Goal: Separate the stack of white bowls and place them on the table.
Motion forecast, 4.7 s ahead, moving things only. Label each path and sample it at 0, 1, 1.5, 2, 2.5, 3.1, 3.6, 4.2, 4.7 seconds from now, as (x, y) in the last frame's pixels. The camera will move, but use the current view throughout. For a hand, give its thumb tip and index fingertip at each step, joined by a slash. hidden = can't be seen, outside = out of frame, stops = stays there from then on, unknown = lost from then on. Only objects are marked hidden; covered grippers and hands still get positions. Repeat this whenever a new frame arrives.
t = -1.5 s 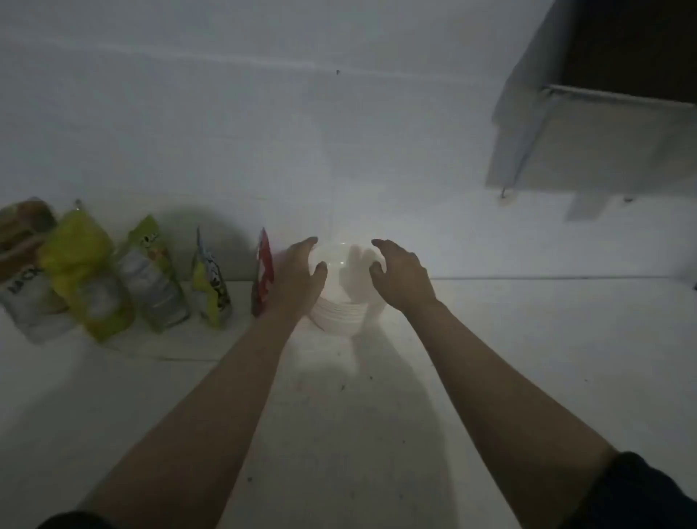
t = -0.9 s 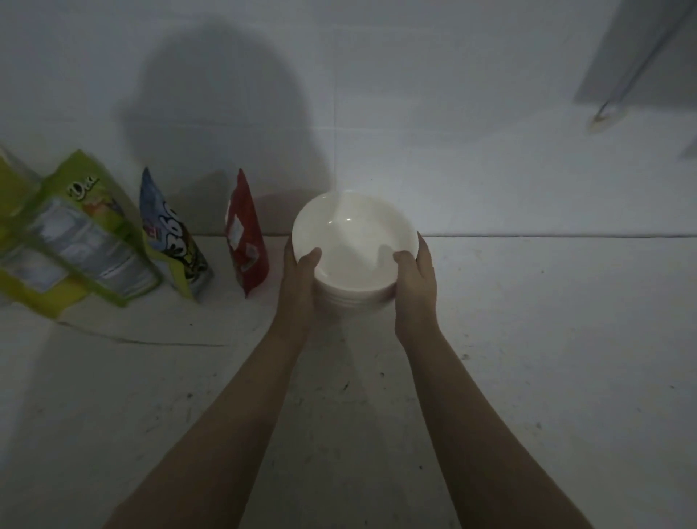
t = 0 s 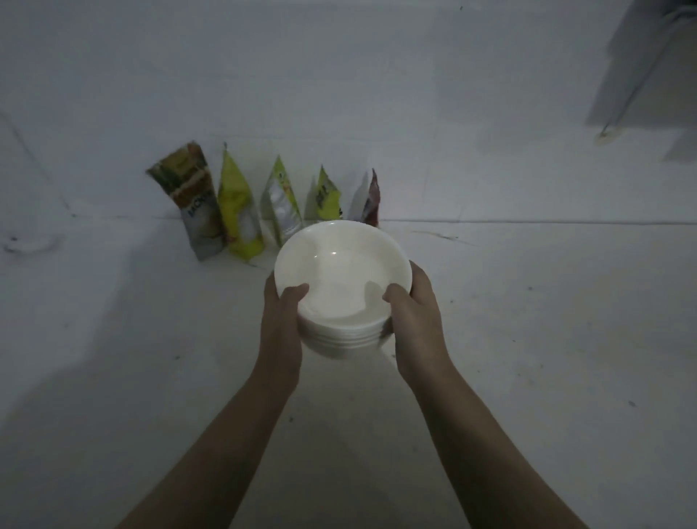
small white bowl: (342, 275) (87, 366) (77, 350) (214, 294) (422, 313) (484, 255) (508, 280) stops
small white bowl: hidden hidden hidden hidden hidden (431, 305) (411, 306) (374, 311) (389, 279)
small white bowl: hidden hidden hidden hidden hidden hidden hidden (315, 313) (298, 324)
left hand: (306, 290)/(294, 261) outside outside (98, 319)/(112, 256) (384, 305)/(385, 301) (391, 284)/(402, 292) (368, 298)/(376, 301) (322, 305)/(312, 297) (256, 326)/(257, 331)
right hand: (386, 290)/(394, 255) (110, 369)/(116, 329) (87, 335)/(80, 293) (240, 288)/(223, 244) (488, 315)/(479, 284) (547, 281)/(553, 265) (536, 315)/(555, 310) (415, 304)/(406, 279) (410, 303)/(425, 289)

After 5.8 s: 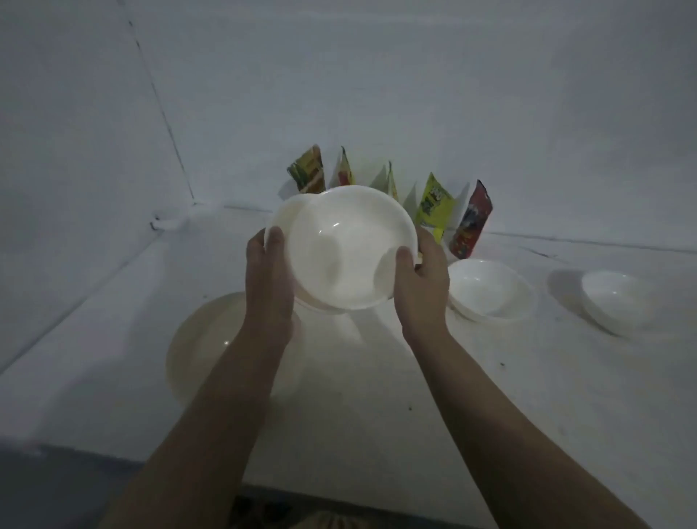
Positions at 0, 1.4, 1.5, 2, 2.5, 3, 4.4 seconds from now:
small white bowl: (353, 247) (338, 276) stops
small white bowl: (285, 224) (238, 272) stops
large white bowl: (212, 347) (260, 359) (261, 359) (329, 342) (340, 358) (343, 363) (360, 314)
large white bowl: hidden hidden hidden (318, 348) (330, 359) (334, 364) (328, 322)
large white bowl: hidden hidden hidden (283, 358) (291, 360) (296, 367) (275, 334)
left hand: (272, 230)/(272, 224) (209, 316)/(221, 316) (222, 316)/(230, 312) (296, 288)/(312, 276) (334, 291)/(350, 273) (331, 299)/(350, 276) (257, 285)/(265, 296)
right hand: (406, 249)/(403, 225) (302, 315)/(290, 305) (298, 319)/(289, 302) (365, 332)/(356, 322) (339, 295)/(323, 302) (345, 297)/(329, 311) (360, 291)/(348, 311)

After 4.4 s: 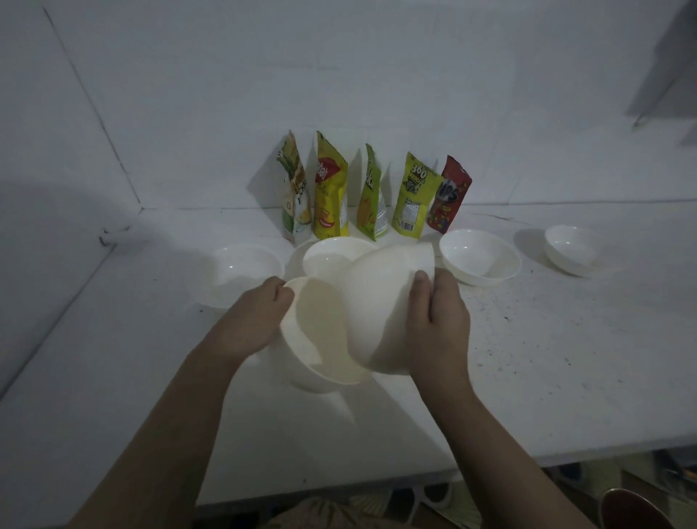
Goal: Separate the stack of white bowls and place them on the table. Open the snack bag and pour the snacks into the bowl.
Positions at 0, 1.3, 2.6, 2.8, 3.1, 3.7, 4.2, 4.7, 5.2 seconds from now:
large white bowl: (419, 294) (529, 287) (598, 295) (599, 305) (598, 307) (598, 307) hidden hidden hidden
large white bowl: (383, 309) (504, 295) (462, 315) (450, 317) (449, 317) (451, 309) stops
large white bowl: (319, 333) (306, 342) stops
jackfruit chips bag: (294, 187) (294, 187) (294, 187) (294, 187) (294, 187) (294, 187) (293, 173) (296, 191) (267, 144)
left hand: (289, 285)/(293, 296) (536, 267)/(505, 241) (429, 304)/(417, 298) (410, 307)/(400, 302) (407, 308)/(398, 299) (306, 214)/(317, 212) (269, 193)/(272, 201) (282, 180)/(303, 187) (232, 125)/(247, 156)
right hand: (424, 272)/(414, 293) (551, 297)/(528, 296) (605, 296)/(592, 297) (583, 322)/(567, 320) (586, 315)/(577, 312) (363, 230)/(353, 230) (281, 204)/(308, 188) (297, 209)/(307, 188) (288, 159)/(284, 147)

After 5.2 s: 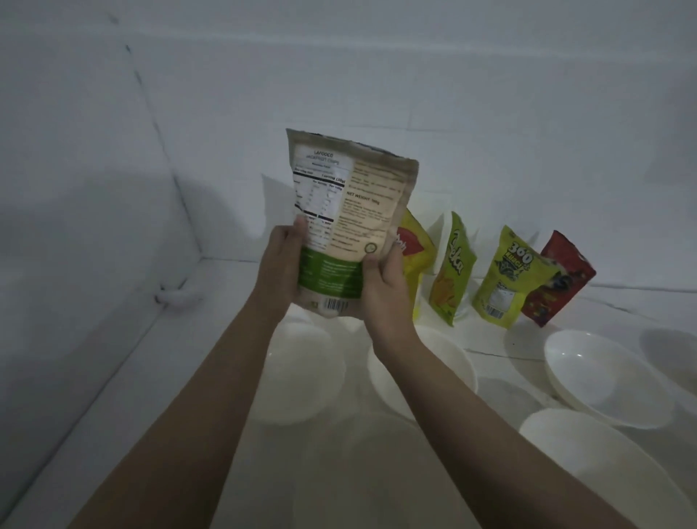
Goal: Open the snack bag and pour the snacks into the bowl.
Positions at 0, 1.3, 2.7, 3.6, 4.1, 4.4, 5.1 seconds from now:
jackfruit chips bag: (345, 224) outside (88, 514) (120, 474) (228, 400) (205, 358) (223, 306)
left hand: (309, 209)/(320, 233) outside outside (29, 446)/(61, 463) (169, 400)/(198, 396) (124, 350)/(157, 334) (154, 248)/(175, 269)
right hand: (370, 249)/(368, 236) (98, 523)/(104, 502) (149, 409)/(157, 426) (145, 427)/(184, 470) (230, 394)/(265, 434) (254, 337)/(265, 362) (280, 285)/(261, 292)

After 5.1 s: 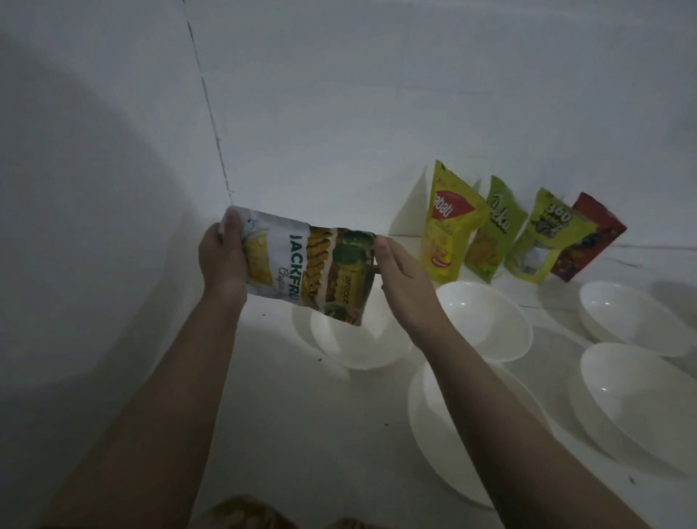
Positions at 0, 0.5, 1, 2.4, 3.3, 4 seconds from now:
jackfruit chips bag: (305, 264) (298, 269) (298, 261) (296, 257) (285, 255) (278, 253)
left hand: (229, 208)/(244, 231) (231, 212)/(242, 236) (235, 193)/(236, 226) (233, 186)/(235, 218) (215, 186)/(212, 222) (201, 186)/(202, 224)
right hand: (380, 237)/(357, 246) (368, 243)/(365, 253) (377, 247)/(374, 258) (377, 248)/(371, 259) (363, 238)/(363, 250) (356, 233)/(358, 246)

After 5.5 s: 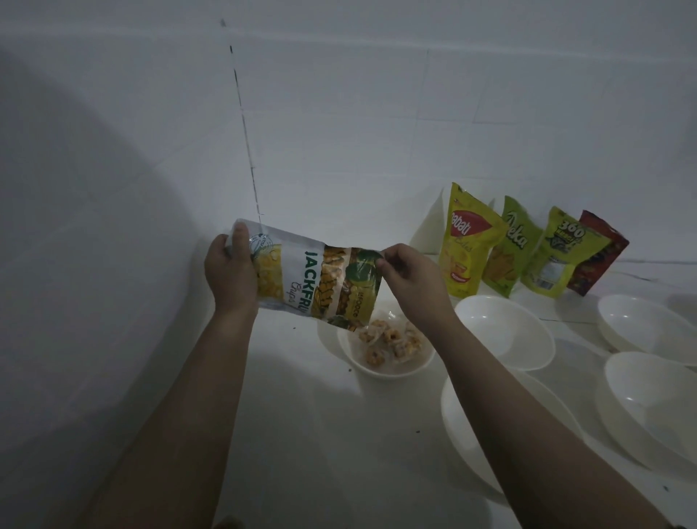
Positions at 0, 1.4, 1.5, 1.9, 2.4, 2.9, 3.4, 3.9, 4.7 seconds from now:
jackfruit chips bag: (309, 275) (313, 281) (315, 279) (318, 277) (314, 277) (310, 276) (354, 272) (442, 277) (461, 272)
left hand: (238, 225)/(243, 254) (240, 231)/(250, 256) (242, 229)/(249, 257) (245, 227)/(253, 254) (239, 227)/(249, 253) (234, 229)/(247, 253) (278, 228)/(293, 247) (375, 222)/(363, 237) (411, 214)/(400, 246)
right hand: (379, 262)/(380, 268) (387, 266)/(380, 266) (389, 267)/(380, 268) (390, 263)/(384, 265) (385, 259)/(380, 262) (384, 250)/(374, 251) (430, 244)/(418, 240) (521, 257)/(504, 250) (529, 273)/(524, 271)

